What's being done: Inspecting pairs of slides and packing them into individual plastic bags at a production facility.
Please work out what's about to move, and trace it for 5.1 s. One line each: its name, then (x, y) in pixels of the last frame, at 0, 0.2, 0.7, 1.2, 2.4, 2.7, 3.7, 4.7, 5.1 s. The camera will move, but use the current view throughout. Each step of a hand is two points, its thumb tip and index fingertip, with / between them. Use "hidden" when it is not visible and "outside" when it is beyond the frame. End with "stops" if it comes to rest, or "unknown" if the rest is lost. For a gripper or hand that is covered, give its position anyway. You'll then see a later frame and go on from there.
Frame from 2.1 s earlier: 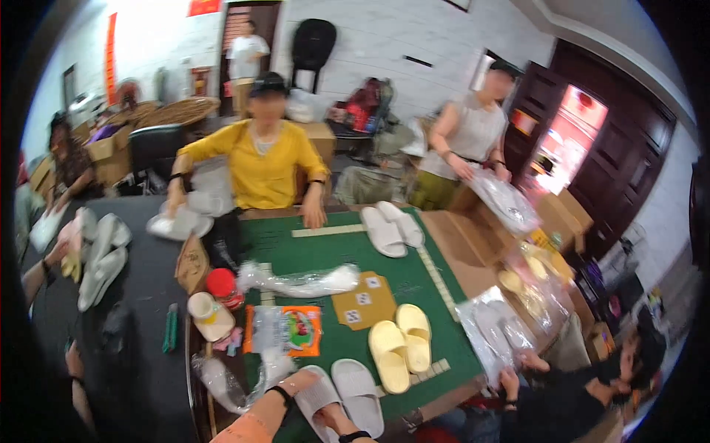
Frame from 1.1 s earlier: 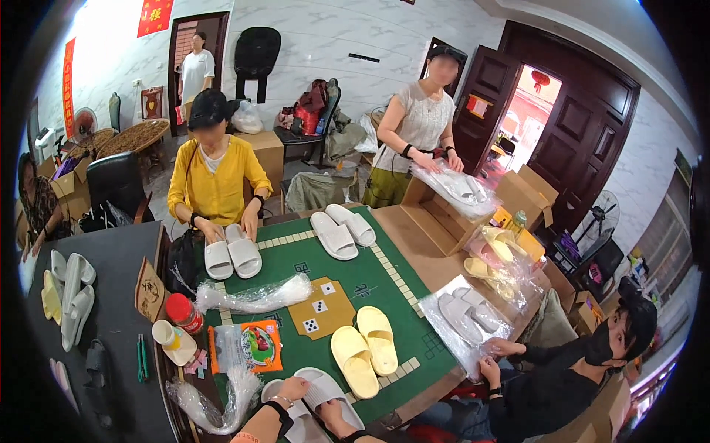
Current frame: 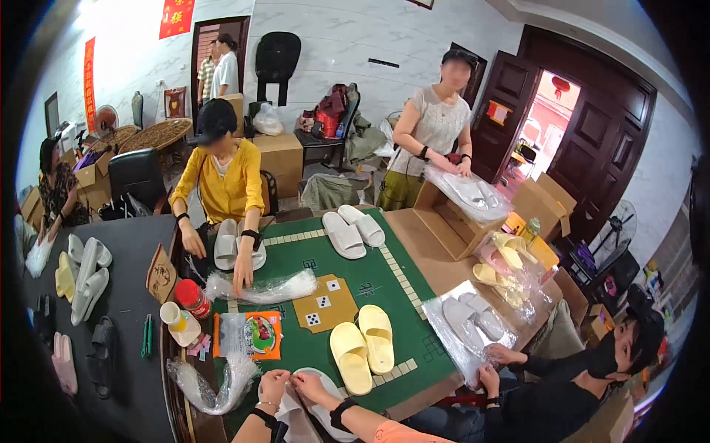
right hand: (293, 378)/(292, 378) (286, 376)/(284, 375) (286, 376)/(290, 381) (287, 361)/(288, 363) (289, 375)/(291, 375) (295, 369)/(296, 369) (292, 376)/(293, 373) (294, 372)/(299, 376) (296, 367)/(298, 369)

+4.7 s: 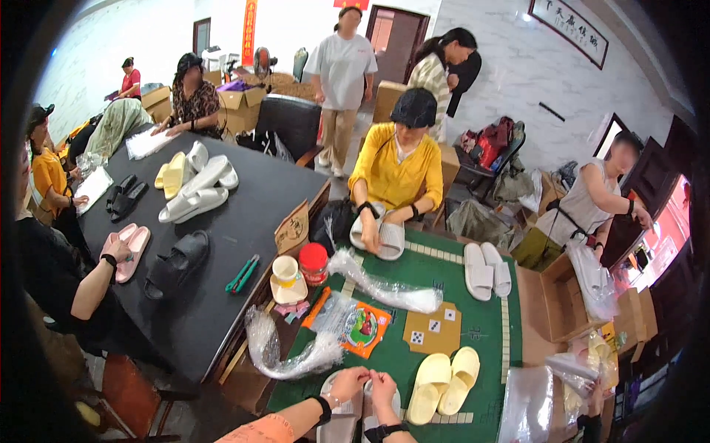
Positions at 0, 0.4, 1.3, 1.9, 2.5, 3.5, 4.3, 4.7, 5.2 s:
left hand: (367, 377)/(366, 373) (363, 363)/(366, 364) (360, 364)/(363, 370) (364, 367)/(368, 366) (365, 370)/(369, 369) (365, 372)/(367, 371) stops

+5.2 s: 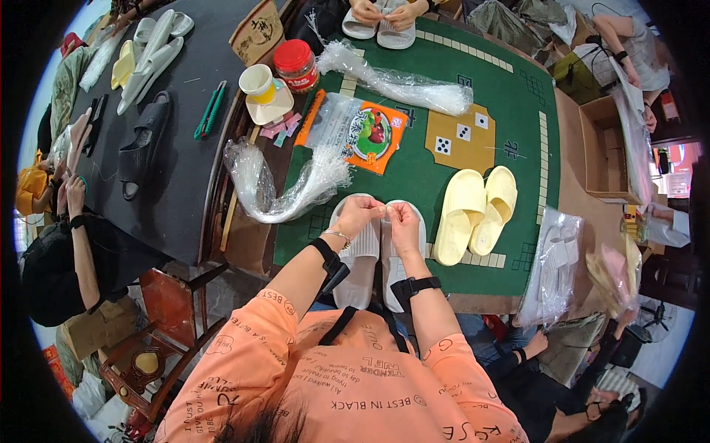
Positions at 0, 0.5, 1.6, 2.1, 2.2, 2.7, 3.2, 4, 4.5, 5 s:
light grey slide: (357, 257) (357, 251) (430, 199) (443, 212) stops
light grey slide: (403, 255) (399, 254) (469, 204) (481, 215) (485, 210) (481, 220) stops
black slide: (139, 157) (139, 157) (139, 157) (139, 157) (139, 157) (147, 158) (131, 162) (273, 206) (299, 204) (342, 243)
black slide: (155, 115) (155, 115) (155, 115) (155, 115) (155, 115) (165, 116) (146, 131) (305, 286) (351, 296) (387, 291)
left hand: (382, 209)/(385, 210) (368, 212)/(364, 196) (421, 234)/(416, 206) (332, 183)/(333, 176) (265, 168)/(267, 159) (150, 178)/(158, 175) (137, 177)/(144, 170) (249, 168)/(258, 173) (253, 170)/(263, 167) (339, 203)/(343, 197)
right hand: (389, 208)/(389, 211) (403, 220)/(408, 207) (477, 215)/(481, 211) (494, 230)/(502, 223) (481, 230)/(492, 220) (422, 227)/(423, 218) (397, 230)/(394, 224) (341, 283)/(333, 238) (396, 282)/(384, 259) (416, 239)/(407, 232)

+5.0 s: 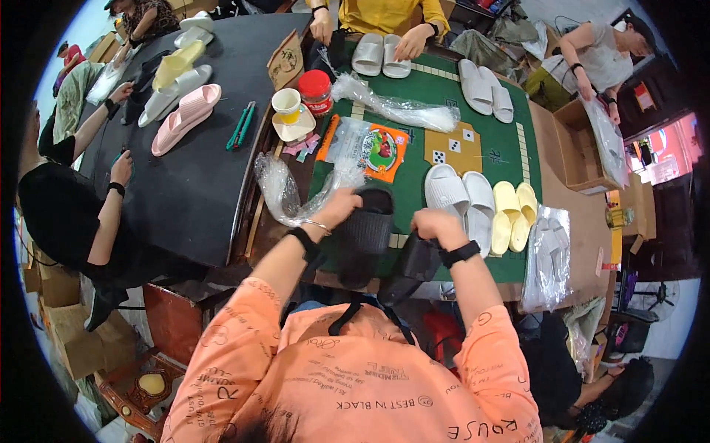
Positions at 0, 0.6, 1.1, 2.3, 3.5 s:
black slide: (413, 264) (403, 252) (403, 252) (403, 252) (425, 260)
left hand: (359, 204)/(361, 200) (327, 216)/(316, 192) (316, 211)/(319, 194) (389, 223)/(398, 231) (367, 242)/(367, 246)
right hand: (424, 233)/(415, 229) (376, 180)/(377, 175) (384, 174)/(385, 179) (406, 281)/(408, 280) (386, 271)/(392, 266)

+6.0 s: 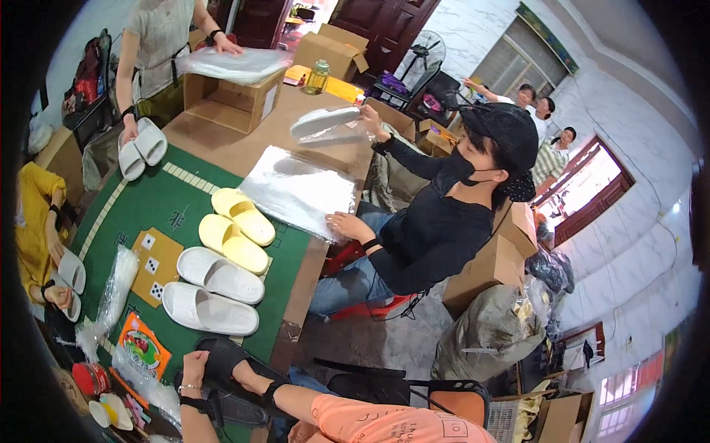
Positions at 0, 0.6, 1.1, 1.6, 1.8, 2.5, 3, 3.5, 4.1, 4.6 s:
black slide: (231, 363) (238, 368) (243, 372) stops
left hand: (207, 353)/(208, 354) (186, 375)/(184, 371) (167, 371)/(172, 360) (197, 375)/(195, 372) (192, 374)/(194, 373) (187, 372)/(187, 370) (190, 370)/(190, 369) stops
right hand: (225, 358)/(221, 358) (191, 377)/(187, 374) (194, 363)/(192, 364) (195, 362)/(194, 363) (192, 364)/(192, 363) (188, 362)/(188, 363) (188, 361)/(189, 363) (189, 362)/(189, 365) (189, 361)/(191, 365) (193, 365)/(196, 368)

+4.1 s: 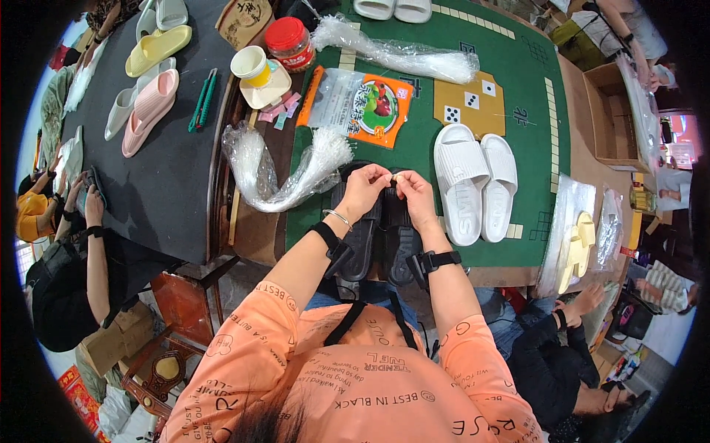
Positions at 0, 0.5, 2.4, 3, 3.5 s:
black slide: (357, 230) (357, 230) (360, 204) (364, 207) (368, 210)
left hand: (388, 178)/(389, 178) (386, 180)/(386, 181) (390, 245)/(385, 225) (390, 272)/(397, 261) (385, 327)/(387, 323)
right hand: (399, 176)/(395, 179) (395, 181)/(392, 185) (414, 307)/(415, 305) (407, 342)/(405, 330) (391, 339)/(394, 326)

